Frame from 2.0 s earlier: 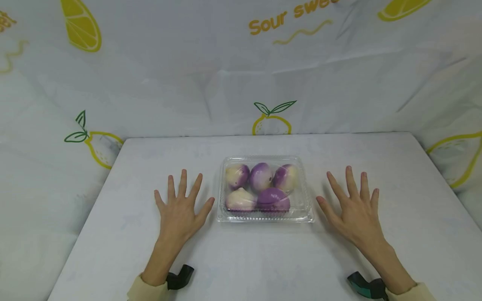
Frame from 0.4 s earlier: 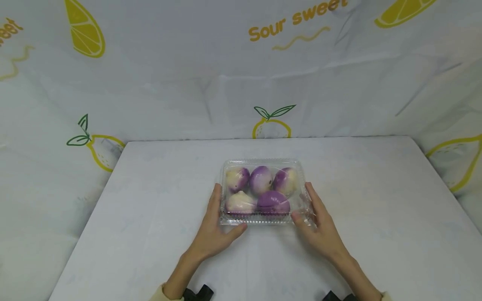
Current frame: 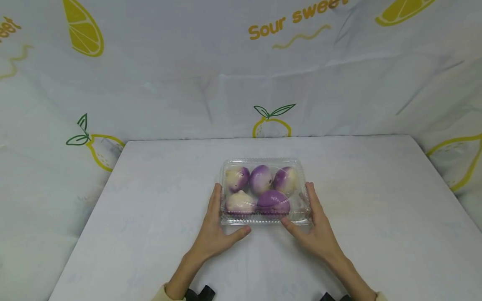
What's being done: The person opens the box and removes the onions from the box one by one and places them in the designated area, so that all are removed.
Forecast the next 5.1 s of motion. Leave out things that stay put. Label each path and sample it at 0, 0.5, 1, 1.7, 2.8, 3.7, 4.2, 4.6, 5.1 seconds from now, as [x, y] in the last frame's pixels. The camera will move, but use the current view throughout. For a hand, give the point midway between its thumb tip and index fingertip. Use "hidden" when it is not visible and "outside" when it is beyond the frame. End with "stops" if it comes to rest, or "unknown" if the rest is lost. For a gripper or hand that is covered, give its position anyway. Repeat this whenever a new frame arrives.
right hand: [302, 203] [299, 207] [298, 207] [301, 205] [302, 206] [298, 211] [299, 214] [300, 210] [304, 209]

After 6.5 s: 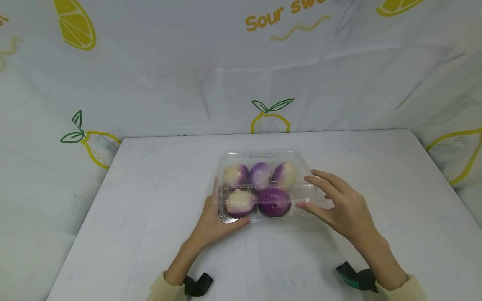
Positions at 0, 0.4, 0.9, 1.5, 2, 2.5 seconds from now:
right hand: [310, 193] [313, 172] [318, 150] [319, 134] [314, 132] [307, 141]

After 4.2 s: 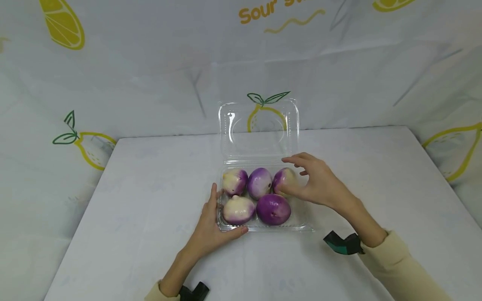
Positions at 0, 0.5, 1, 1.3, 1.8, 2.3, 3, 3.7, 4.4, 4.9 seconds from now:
purple and white onion: [285, 181] [285, 181] [285, 182] [285, 181] [284, 176] [285, 178] [291, 173] [317, 167] [331, 169] [334, 172]
right hand: [286, 176] [286, 180] [286, 180] [286, 179] [289, 175] [290, 179] [295, 175] [321, 166] [334, 168] [337, 171]

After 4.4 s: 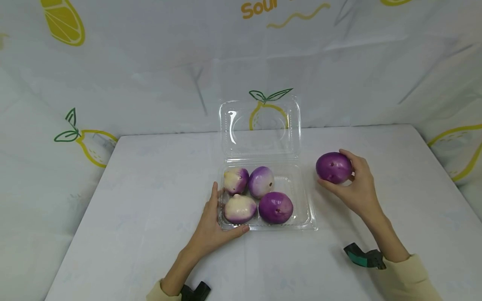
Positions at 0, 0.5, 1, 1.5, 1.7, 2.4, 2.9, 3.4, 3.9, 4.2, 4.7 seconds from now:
right hand: [337, 167] [340, 170] [338, 173] [340, 173] [339, 173] [343, 172] [345, 168] [328, 173] [300, 189] [287, 203] [281, 208]

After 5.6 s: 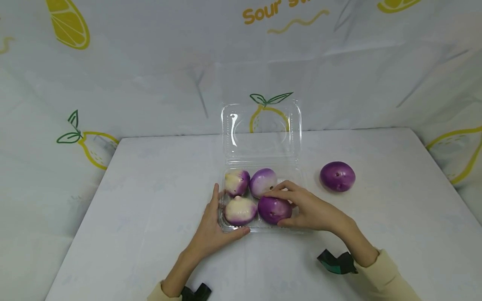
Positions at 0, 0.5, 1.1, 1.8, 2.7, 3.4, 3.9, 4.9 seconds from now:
purple onion: [275, 209] [276, 206] [278, 203] [290, 192] [327, 181] [354, 174] [376, 172] [374, 177]
right hand: [277, 211] [278, 210] [279, 207] [290, 195] [327, 182] [354, 176] [377, 172] [381, 173]

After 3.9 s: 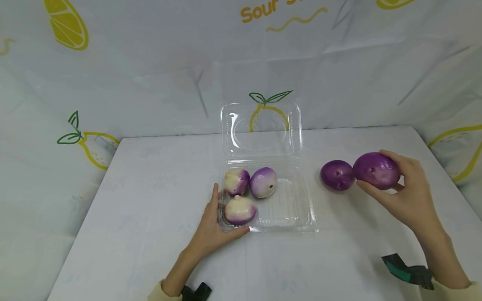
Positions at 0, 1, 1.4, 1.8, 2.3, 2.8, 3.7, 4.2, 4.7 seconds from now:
right hand: [377, 170] [381, 171] [377, 175] [378, 174] [378, 175] [379, 175] [381, 166] [356, 166] [322, 175]

